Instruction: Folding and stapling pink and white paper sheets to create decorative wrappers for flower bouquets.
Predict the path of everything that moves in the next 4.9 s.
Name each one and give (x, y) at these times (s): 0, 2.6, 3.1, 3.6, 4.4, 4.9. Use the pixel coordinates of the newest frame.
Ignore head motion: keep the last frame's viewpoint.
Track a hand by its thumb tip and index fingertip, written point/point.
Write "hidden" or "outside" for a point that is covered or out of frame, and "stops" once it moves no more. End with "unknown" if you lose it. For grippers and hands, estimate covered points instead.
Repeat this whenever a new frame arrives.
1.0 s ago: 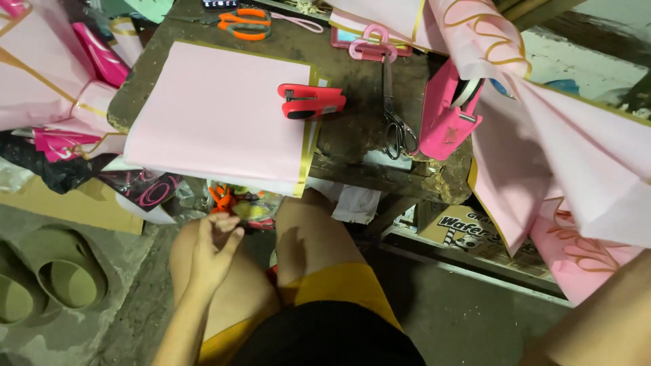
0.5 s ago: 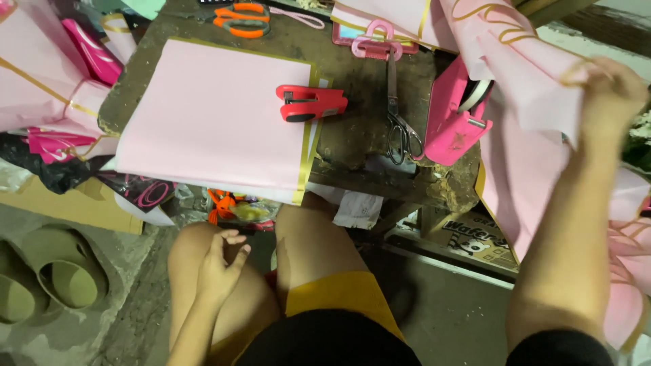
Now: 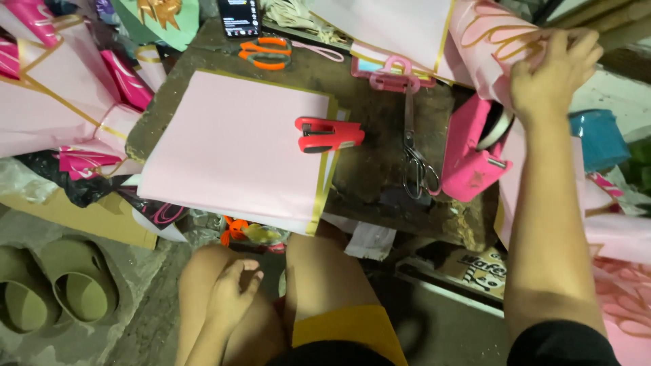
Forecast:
pink bouquet wrapper with gold swirls: (498, 49) outside hidden hidden hidden hidden
red stapler: (329, 134) (329, 134) (329, 134) (318, 142) (378, 127) (378, 127)
pink paper sheet with gold border: (241, 149) (241, 149) (241, 149) (241, 149) (243, 169) (245, 166)
left hand: (257, 274)/(256, 266) (261, 294)/(259, 285) outside unknown
right hand: (525, 64)/(538, 40) outside unknown

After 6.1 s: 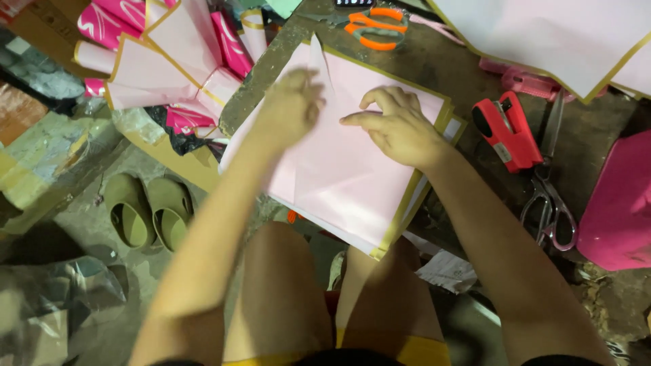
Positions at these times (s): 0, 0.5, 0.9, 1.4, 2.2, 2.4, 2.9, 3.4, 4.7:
pink paper sheet with gold border: (341, 158) (340, 156) (343, 155) (344, 157) (341, 154) (344, 154) (344, 153) (349, 153) (325, 158)
left hand: (325, 107)/(326, 94) (318, 107)/(313, 60) (319, 107)/(308, 58) (320, 112)/(305, 56) (322, 118)/(306, 50) (322, 117)/(306, 51) (320, 117)/(306, 50) (320, 116)/(305, 49) (312, 111)/(299, 62)
right hand: (368, 129)/(348, 125) (370, 125)/(346, 126) (368, 128)/(346, 126) (401, 103)/(406, 85) (406, 106)/(425, 72) (422, 105)/(420, 99) (406, 97)/(420, 77) (401, 100)/(408, 96) (326, 159)/(328, 125)

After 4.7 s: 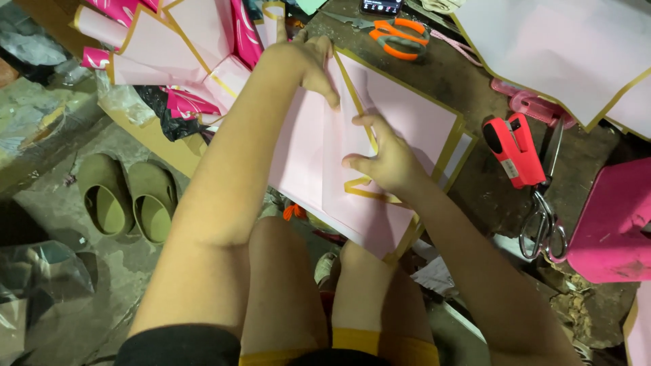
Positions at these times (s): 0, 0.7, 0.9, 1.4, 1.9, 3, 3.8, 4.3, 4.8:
pink paper sheet with gold border: (344, 158) (340, 159) (344, 159) (344, 154) (329, 252) outside outside outside (261, 356)
left hand: (336, 110)/(323, 61) (342, 96)/(330, 62) (343, 101)/(329, 62) (343, 97)/(327, 44) (341, 219)/(355, 207) outside outside (317, 315)/(316, 292) (322, 305)/(321, 298)
right hand: (351, 158)/(354, 126) (338, 177)/(335, 153) (373, 138)/(364, 129) (347, 141)/(368, 131) (368, 263)/(356, 225) (325, 342)/(330, 360) (333, 340)/(341, 342) (326, 306)/(323, 309) (362, 247)/(369, 238)

